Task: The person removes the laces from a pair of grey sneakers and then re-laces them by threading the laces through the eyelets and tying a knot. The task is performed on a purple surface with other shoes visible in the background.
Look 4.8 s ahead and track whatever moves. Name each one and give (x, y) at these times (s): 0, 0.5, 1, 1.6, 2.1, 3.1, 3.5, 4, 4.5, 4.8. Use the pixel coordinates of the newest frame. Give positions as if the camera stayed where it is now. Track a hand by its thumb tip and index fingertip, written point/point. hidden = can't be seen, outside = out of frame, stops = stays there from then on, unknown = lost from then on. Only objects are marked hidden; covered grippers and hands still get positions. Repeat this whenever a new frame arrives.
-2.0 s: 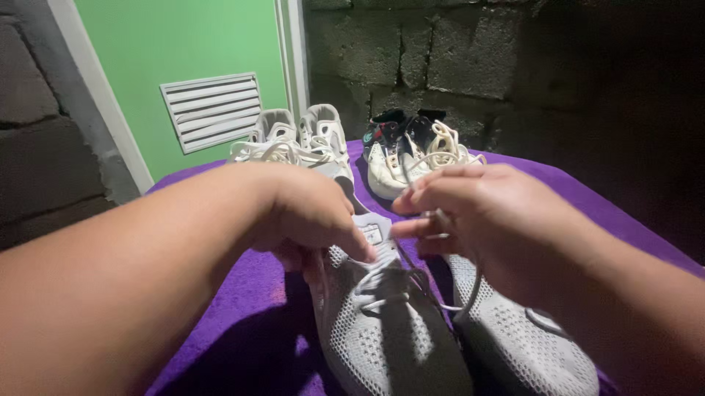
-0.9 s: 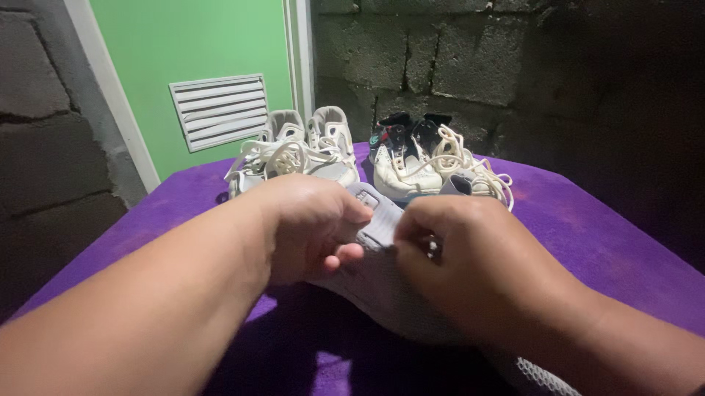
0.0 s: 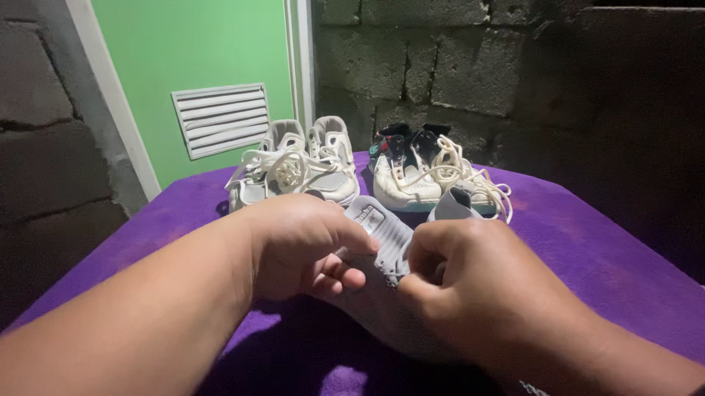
grey shoelace: (397, 273) (400, 270) (406, 274) (403, 279) (408, 265) (409, 252) (413, 251) (411, 248) (403, 247) (381, 260)
left hand: (378, 247)/(382, 249) (382, 261)/(377, 241) (384, 261)/(372, 240) (382, 267)/(377, 255) (386, 262)/(383, 258) (383, 269)/(386, 259) (382, 270)/(383, 261) (373, 267)/(369, 257) (367, 262)/(358, 251) (356, 254)/(371, 236)
right hand: (406, 286)/(417, 285) (401, 284)/(424, 280) (386, 279)/(404, 276) (399, 297)/(410, 294) (405, 299)/(414, 294) (408, 300)/(416, 290) (404, 292)/(413, 291) (400, 283)/(404, 280) (396, 278)/(396, 264) (387, 269)/(389, 261)

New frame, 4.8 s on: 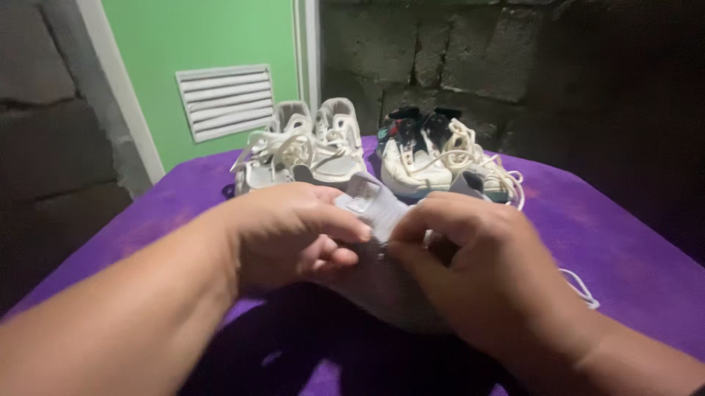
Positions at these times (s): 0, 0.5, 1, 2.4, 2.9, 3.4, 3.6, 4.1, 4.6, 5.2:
grey knit sneaker with pink stripes: (382, 273) (379, 286) (377, 288) (391, 283) (381, 262) (373, 276) (363, 271) (374, 284) stops
grey shoelace: (390, 242) (389, 237) (374, 258) (384, 261) (390, 229) (390, 255) (375, 244) (378, 246) (394, 233) (421, 225)
left hand: (364, 235)/(379, 218) (370, 245)/(371, 229) (363, 244)/(364, 238) (352, 232)/(344, 212) (351, 178)/(348, 189) (319, 254)/(318, 233) (326, 200)/(308, 203) (347, 181)/(329, 187) (342, 216)/(325, 210) (423, 192)/(426, 193)
right hand: (396, 251)/(399, 243) (384, 253)/(387, 254) (380, 263)/(386, 256) (367, 215)/(367, 215) (395, 279)/(419, 174) (403, 338)/(422, 225) (402, 337)/(417, 251) (411, 254)/(394, 241) (443, 152)/(431, 153) (452, 152)/(425, 195)

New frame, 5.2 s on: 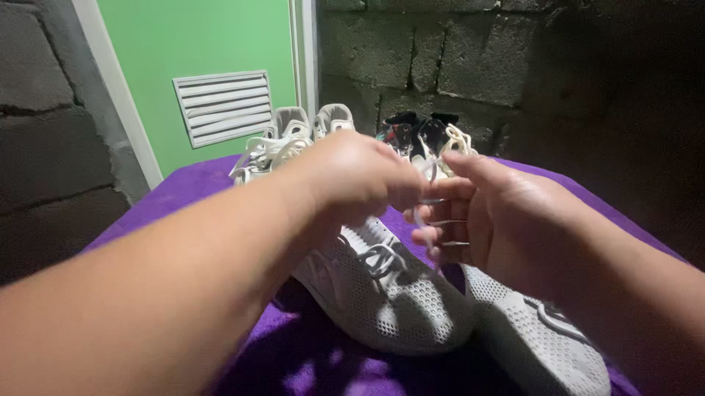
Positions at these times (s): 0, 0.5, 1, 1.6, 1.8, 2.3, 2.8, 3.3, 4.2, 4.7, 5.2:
grey knit sneaker with pink stripes: (374, 284) (374, 284) (380, 283) (387, 296) (388, 294) (387, 297) (386, 300) (389, 310) (376, 302) (375, 298) (383, 295)
grey shoelace: (416, 229) (445, 260) (402, 283) (400, 276) (401, 275) (400, 278) (397, 280) (401, 285) (392, 283) (394, 278) (393, 272)
left hand: (417, 196)/(421, 197) (432, 285)/(399, 285) (376, 207)/(357, 220) (394, 225)/(390, 236) (391, 225)/(385, 241) (390, 218)/(384, 235) (392, 233)/(390, 248) (392, 239)/(389, 254) (381, 236)/(382, 247) (385, 235)/(388, 248) (385, 236)/(385, 234)
right hand: (446, 157)/(419, 199) (464, 179)/(450, 179) (421, 225)/(414, 236) (415, 249)/(420, 255) (412, 247)/(417, 256) (420, 252)/(430, 263) (408, 260)/(408, 267) (409, 263)/(426, 274) (401, 266)/(406, 269) (400, 262)/(404, 259) (401, 239)/(402, 226)

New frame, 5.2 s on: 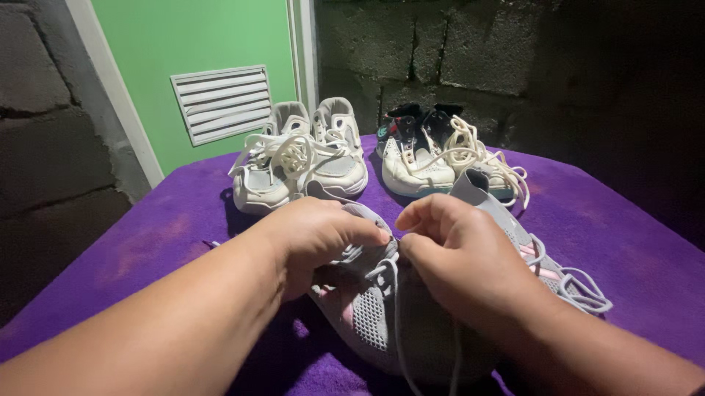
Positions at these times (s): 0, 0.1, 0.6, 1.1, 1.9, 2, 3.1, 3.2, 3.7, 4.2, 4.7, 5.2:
grey knit sneaker with pink stripes: (383, 297) (385, 298) (393, 303) (397, 311) (364, 292) (370, 287) (384, 288) (387, 293) (390, 296) (367, 293) (378, 298) (374, 296)
grey shoelace: (393, 273) (394, 271) (401, 279) (415, 247) (381, 269) (382, 263) (394, 249) (396, 254) (394, 254) (390, 219) (406, 236) (393, 256)
left hand: (384, 236)/(385, 235) (378, 236)/(379, 242) (378, 238)/(377, 251) (408, 217)/(397, 185) (340, 242)/(328, 229) (322, 231)/(314, 225) (328, 208)/(332, 218) (333, 229)/(340, 221) (341, 257)/(336, 242) (397, 118)/(390, 139) (304, 275)/(307, 264) (356, 249)/(337, 240)
right hand: (400, 239)/(401, 226) (405, 234)/(404, 221) (394, 251)/(404, 252) (455, 117)/(444, 125) (422, 298)/(437, 295) (422, 293)/(442, 296) (426, 211)/(420, 200) (408, 214)/(412, 205) (425, 220)/(425, 230) (481, 179)/(448, 181) (501, 162)/(485, 161) (429, 261)/(435, 256)

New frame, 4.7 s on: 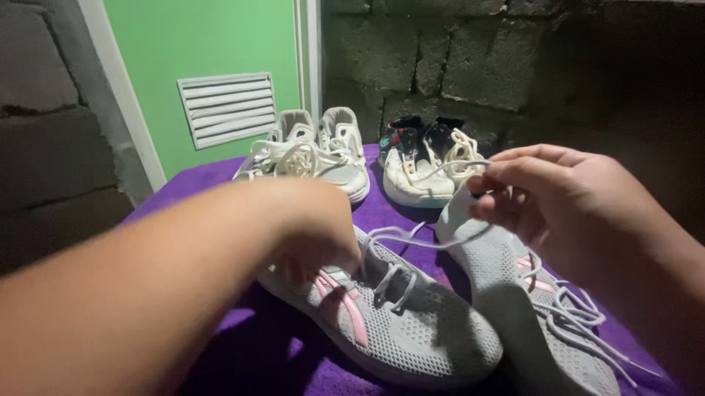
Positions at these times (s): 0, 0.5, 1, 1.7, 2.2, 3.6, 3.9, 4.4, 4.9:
grey knit sneaker with pink stripes: (377, 303) (372, 301) (367, 305) (367, 302) (339, 301) (336, 296) (332, 297) (335, 302) (342, 303)
grey shoelace: (405, 242) (392, 262) (392, 264) (375, 255) (353, 272) (345, 271) (350, 267) stops
left hand: (303, 279)/(306, 268) (355, 254)/(336, 245) (376, 234)/(346, 231) (364, 244)/(353, 246) (345, 242)/(332, 238) (334, 250)/(336, 243) (337, 249)/(345, 243) (341, 257)/(344, 256) (339, 253)/(352, 252)
right hand: (499, 171)/(484, 170) (427, 268)/(433, 263) (411, 291)/(398, 270) (391, 242)/(385, 246) (359, 277)/(368, 279) (353, 276)/(359, 284) (353, 286)/(358, 285) (359, 296)/(362, 292) (350, 289)/(358, 279)

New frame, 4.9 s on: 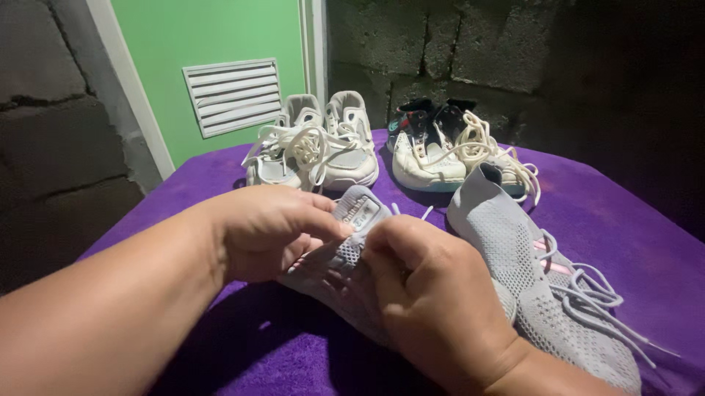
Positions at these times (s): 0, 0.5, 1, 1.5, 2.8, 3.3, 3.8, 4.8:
grey knit sneaker with pink stripes: (355, 277) (354, 270) (356, 277) (352, 271) (357, 268) (367, 285) (385, 287) (365, 278)
grey shoelace: (368, 242) (364, 237) (364, 241) (360, 235) (380, 229) (389, 244) (390, 209) (381, 231)
left hand: (352, 229)/(365, 229) (357, 230)/(353, 229) (354, 243)/(352, 239) (336, 231)/(351, 219) (354, 170)/(353, 191) (352, 226)/(344, 218) (360, 252)/(365, 246) (326, 199)/(305, 202)
right hand: (364, 264)/(371, 254) (368, 250)/(371, 245) (366, 249)/(371, 241) (362, 242)/(367, 236) (366, 268)/(434, 194) (385, 259)/(404, 248) (408, 153)/(411, 165) (417, 205)/(433, 220)

